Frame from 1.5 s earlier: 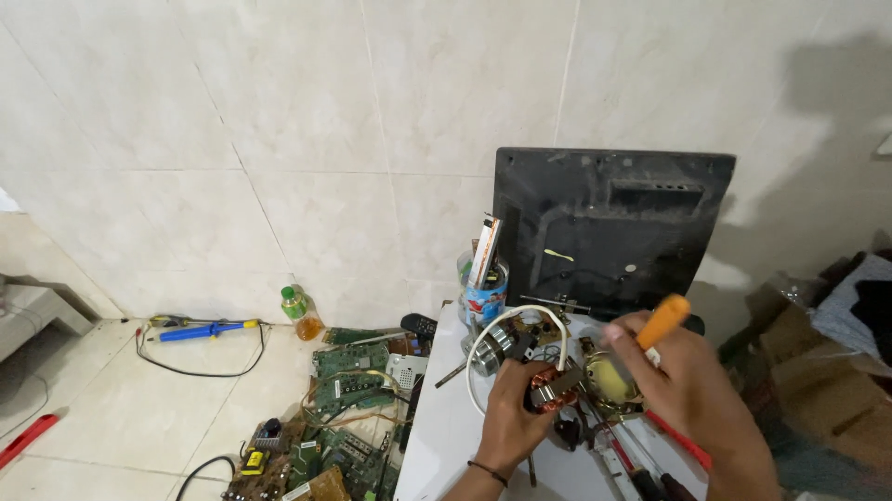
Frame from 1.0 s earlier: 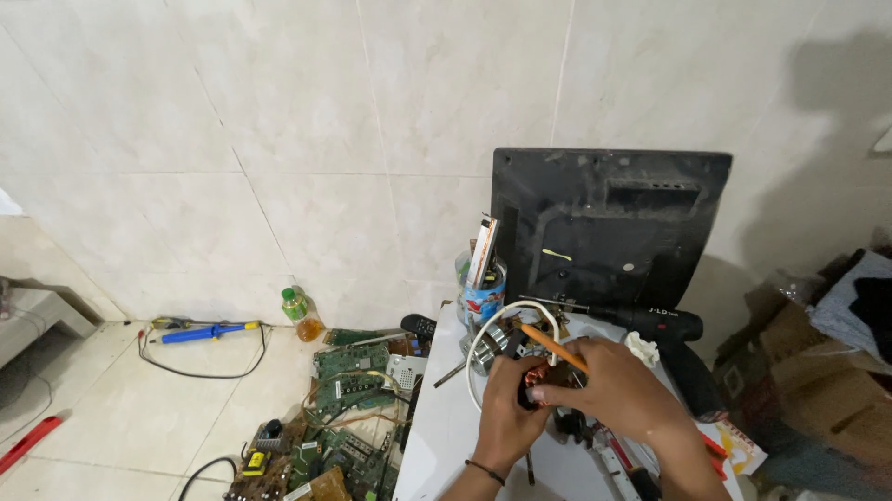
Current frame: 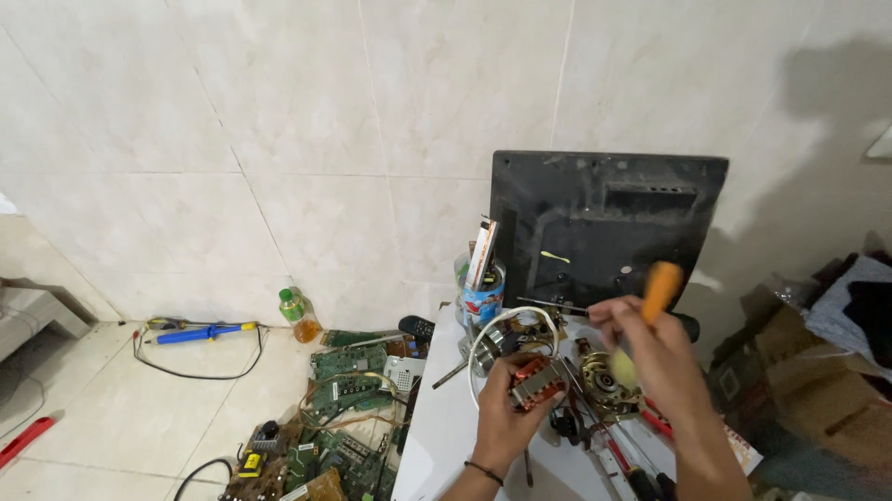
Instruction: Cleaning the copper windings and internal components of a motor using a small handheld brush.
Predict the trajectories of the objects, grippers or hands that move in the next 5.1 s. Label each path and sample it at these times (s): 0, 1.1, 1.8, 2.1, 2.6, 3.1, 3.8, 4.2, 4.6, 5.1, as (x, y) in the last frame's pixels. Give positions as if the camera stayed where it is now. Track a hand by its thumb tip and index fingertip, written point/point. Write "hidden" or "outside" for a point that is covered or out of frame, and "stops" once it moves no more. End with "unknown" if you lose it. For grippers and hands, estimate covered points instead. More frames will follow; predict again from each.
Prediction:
orange-handled paintbrush: (643, 323) (618, 341) (573, 383) (611, 338) (590, 362) (586, 380) (636, 350) (584, 361) (547, 383) (547, 390)
motor stator with copper windings: (537, 384) (544, 386) (544, 391) (544, 384) (544, 385) (545, 390) (546, 388) (547, 390) (540, 398) (537, 404)
left hand: (559, 398)/(534, 366) (563, 399)/(546, 367) (550, 390)/(541, 365) (561, 396)/(540, 374) (554, 401)/(543, 367) (555, 391)/(542, 362) (568, 399)/(545, 372) stops
right hand: (620, 313)/(592, 319) (602, 339)/(598, 331) (544, 392)/(528, 390) (605, 337)/(603, 333) (565, 367)/(559, 357) (553, 392)/(536, 387) (592, 349)/(586, 342) (563, 375)/(567, 368) (545, 411)/(553, 398) (546, 416)/(557, 407)

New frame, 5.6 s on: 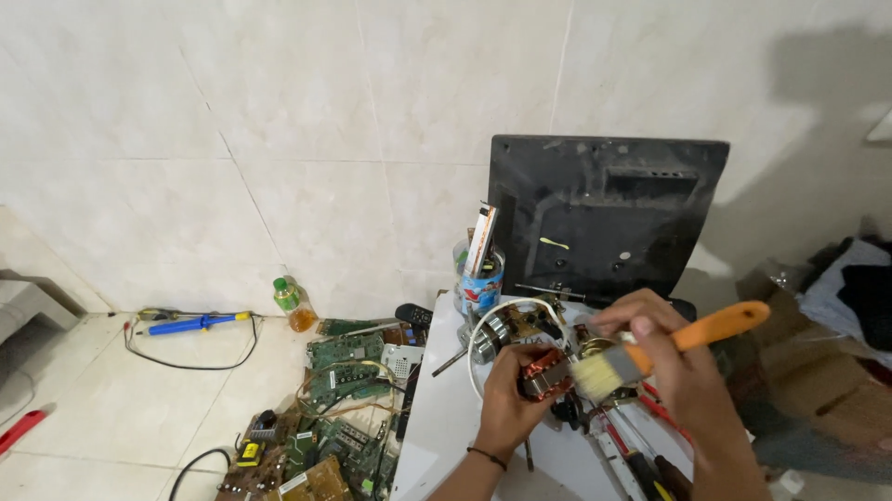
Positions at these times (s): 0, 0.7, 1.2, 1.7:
orange-handled paintbrush: (669, 345) (664, 383) (621, 492) (578, 497)
motor stator with copper windings: (545, 374) (539, 370) (521, 356) (522, 371)
left hand: (571, 389)/(543, 369) (565, 382)/(535, 353) (542, 366)/(516, 351) (529, 366)/(518, 347)
right hand: (637, 324)/(602, 334) (636, 360)/(616, 359) outside/(607, 464) outside/(614, 467)

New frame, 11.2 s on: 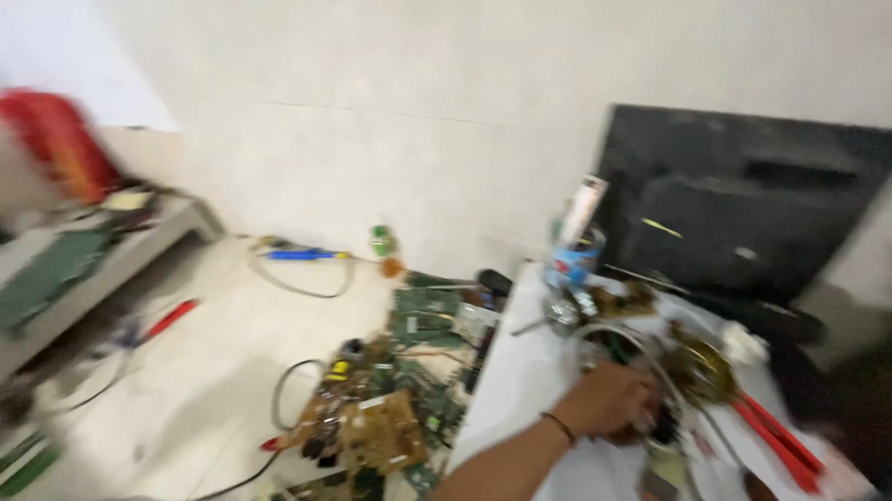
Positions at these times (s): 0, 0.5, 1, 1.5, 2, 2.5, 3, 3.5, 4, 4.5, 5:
orange-handled paintbrush: (663, 480) (663, 480) (663, 480) (663, 480) (684, 439) (648, 320) (659, 308) (683, 302) (638, 317) (735, 279) (699, 293)
motor stator with copper windings: (641, 415) (606, 367) (583, 373) (588, 379) (594, 371) (594, 364) (599, 363) (610, 365) (606, 344) (603, 334) (614, 349)
left hand: (646, 415)/(646, 413) (593, 356)/(609, 373) (566, 339)/(579, 349) (570, 339)/(589, 345) (576, 335)/(596, 339) (569, 332)/(590, 340) (570, 331)/(593, 338) (579, 337)/(594, 321) (582, 331)/(571, 294) (576, 314)/(585, 289) (591, 327)/(604, 301)

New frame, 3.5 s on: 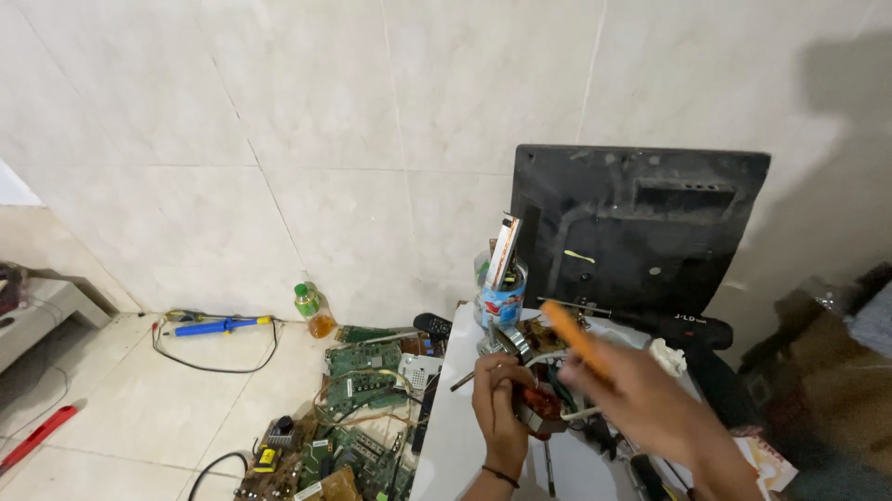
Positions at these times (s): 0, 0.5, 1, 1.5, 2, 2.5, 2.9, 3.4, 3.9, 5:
orange-handled paintbrush: (583, 348) (545, 367) (622, 322) (594, 340) (579, 351) (590, 343) (608, 330) (600, 329) (612, 328) (589, 356)
motor stator with copper windings: (538, 406) (532, 385) (527, 375) (540, 390) (536, 392) (535, 395) (533, 390) stops
left hand: (505, 382)/(517, 363) (507, 376)/(492, 337) (498, 360)/(505, 329) (514, 371)/(524, 340) (507, 368)/(523, 341) (499, 369)/(522, 340) (497, 372)/(520, 339) (492, 373)/(514, 341) (495, 370)/(518, 340) (490, 360)/(523, 337)
right hand: (571, 374)/(580, 381) (539, 419)/(558, 404) (613, 315)/(580, 326) (565, 347)/(579, 393) (564, 354)/(577, 380) (576, 344)/(586, 369) (579, 338)/(576, 350) (571, 339)/(576, 369) (588, 328)/(579, 341) (558, 366)/(550, 353)

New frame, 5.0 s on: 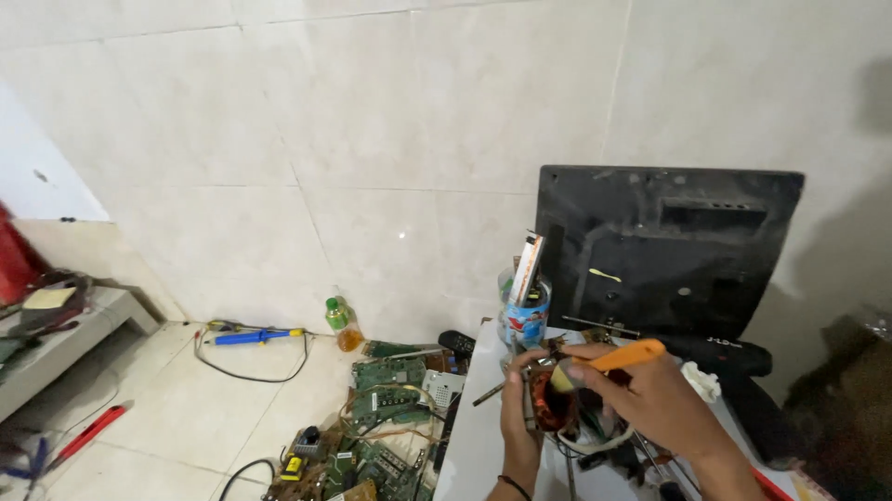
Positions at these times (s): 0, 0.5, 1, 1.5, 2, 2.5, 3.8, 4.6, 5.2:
orange-handled paintbrush: (604, 365) (616, 363) (594, 377) (606, 379) (606, 373) (603, 378) (623, 365) (647, 342) (639, 346)
motor stator with copper windings: (549, 398) (547, 399) (543, 398) (542, 397) (550, 407) (550, 401) (572, 411) (571, 405) (566, 403)
left hand: (510, 371)/(543, 351) (511, 371)/(543, 349) (511, 371)/(542, 347) (509, 370)/(540, 345) (521, 377)/(550, 354) (524, 377)/(549, 356) (595, 427)/(563, 359) (600, 430)/(555, 358) (598, 427)/(553, 360)
right hand: (576, 378)/(568, 366) (592, 368)/(588, 360) (568, 389)/(561, 379) (585, 382)/(574, 376) (587, 377)/(582, 382) (585, 370)/(586, 383) (600, 361)/(589, 353) (619, 348)/(616, 341) (612, 356)/(601, 365)

